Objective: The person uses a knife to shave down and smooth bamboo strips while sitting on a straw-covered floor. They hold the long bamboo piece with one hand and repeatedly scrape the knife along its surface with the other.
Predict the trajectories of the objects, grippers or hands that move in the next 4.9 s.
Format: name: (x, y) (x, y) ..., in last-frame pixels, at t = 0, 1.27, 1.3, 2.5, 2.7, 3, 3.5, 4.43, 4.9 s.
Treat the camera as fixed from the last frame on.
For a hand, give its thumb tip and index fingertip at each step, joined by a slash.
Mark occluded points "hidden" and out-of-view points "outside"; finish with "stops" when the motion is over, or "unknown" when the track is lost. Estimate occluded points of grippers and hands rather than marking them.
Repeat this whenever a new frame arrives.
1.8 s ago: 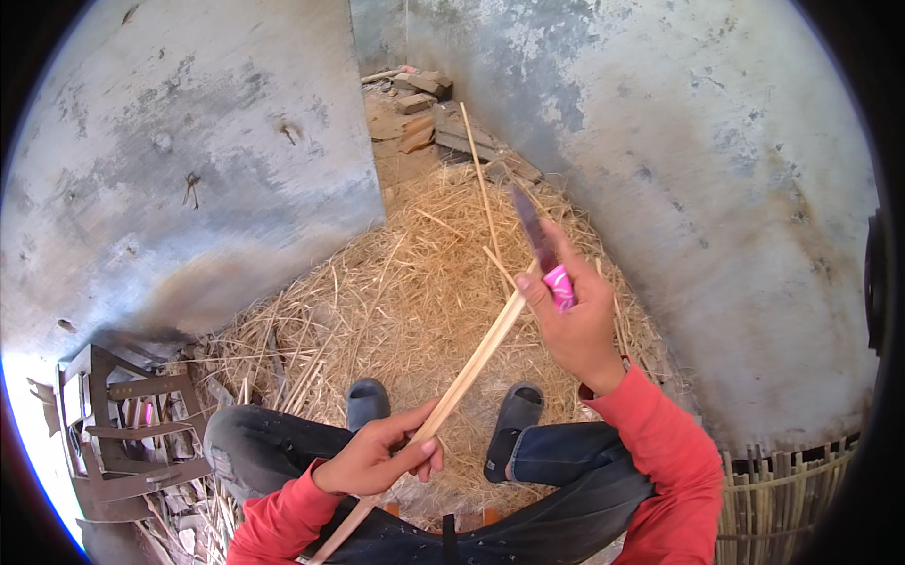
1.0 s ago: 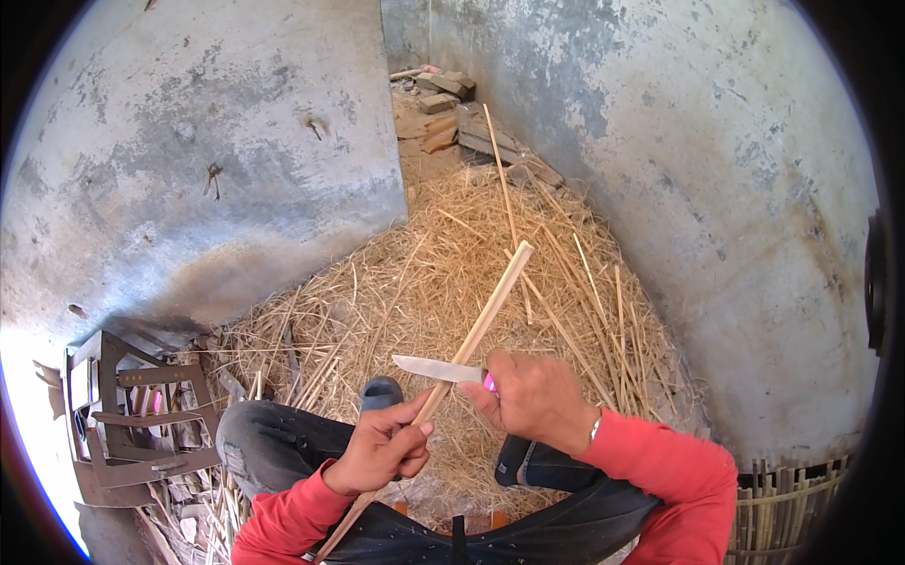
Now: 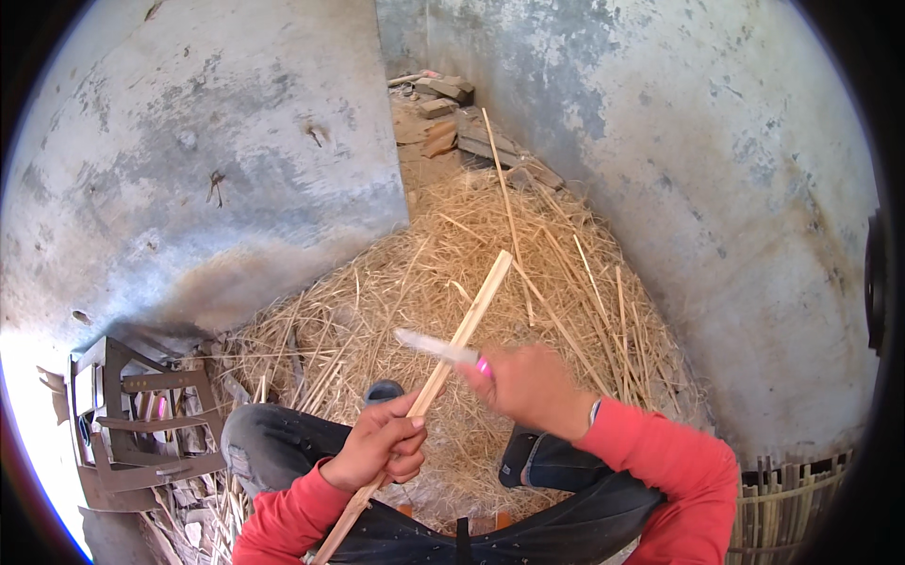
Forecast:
knife with pink handle: (471, 359) (528, 291) (528, 292) (537, 298) (504, 331) (488, 346) (463, 377) (524, 278) (492, 304)
right hand: (462, 374)/(495, 372) (519, 303)/(546, 315) (519, 305)/(546, 317) (541, 308)/(561, 332) (493, 338)/(522, 353) (480, 354)/(513, 359) (464, 382)/(494, 380) (539, 278)/(541, 306) (507, 306)/(509, 324)

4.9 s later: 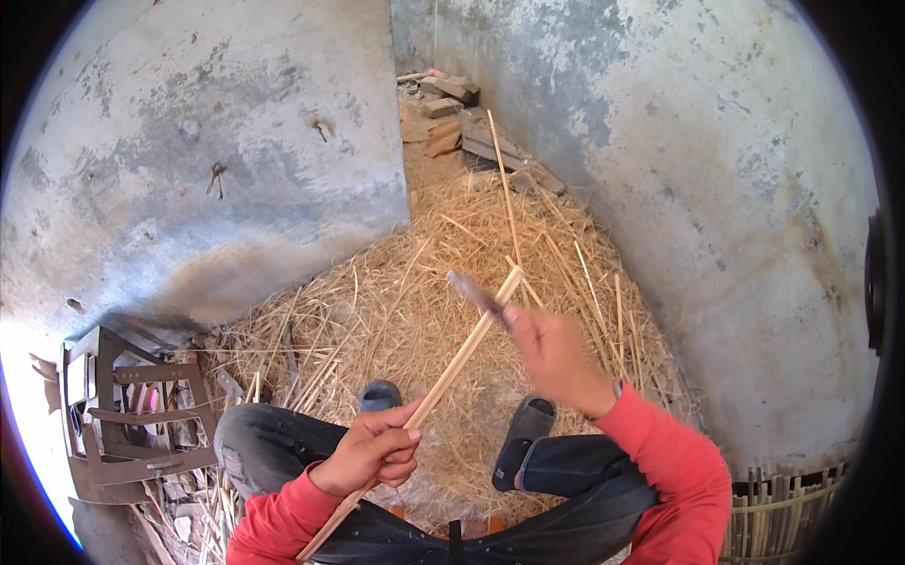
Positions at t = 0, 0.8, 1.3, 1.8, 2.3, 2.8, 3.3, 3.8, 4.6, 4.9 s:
long flat bamboo strip: (424, 407) (423, 406) (424, 406) (424, 407) (423, 414) (424, 400) (442, 414) (477, 396) (454, 396) (479, 389)
knife with pink handle: (498, 311) (468, 368) (452, 388) (473, 349) (526, 280) (473, 327) (550, 288) (617, 253) (574, 236) (652, 248)
left hand: (415, 437)/(435, 397) (414, 432)/(440, 399) (413, 425)/(435, 393) (426, 430)/(430, 397) (422, 443)/(422, 413) (425, 430)/(419, 395) (440, 452)/(435, 410) (434, 453)/(457, 440) (398, 445)/(376, 480) (406, 440)/(386, 479)
right hand: (514, 314)/(513, 331) (478, 364)/(494, 384) (463, 386)/(483, 400) (484, 347)/(502, 365) (535, 285)/(536, 311) (482, 333)/(493, 354) (523, 304)/(517, 319) (590, 249)/(584, 271) (580, 246)/(586, 275) (642, 249)/(641, 290)

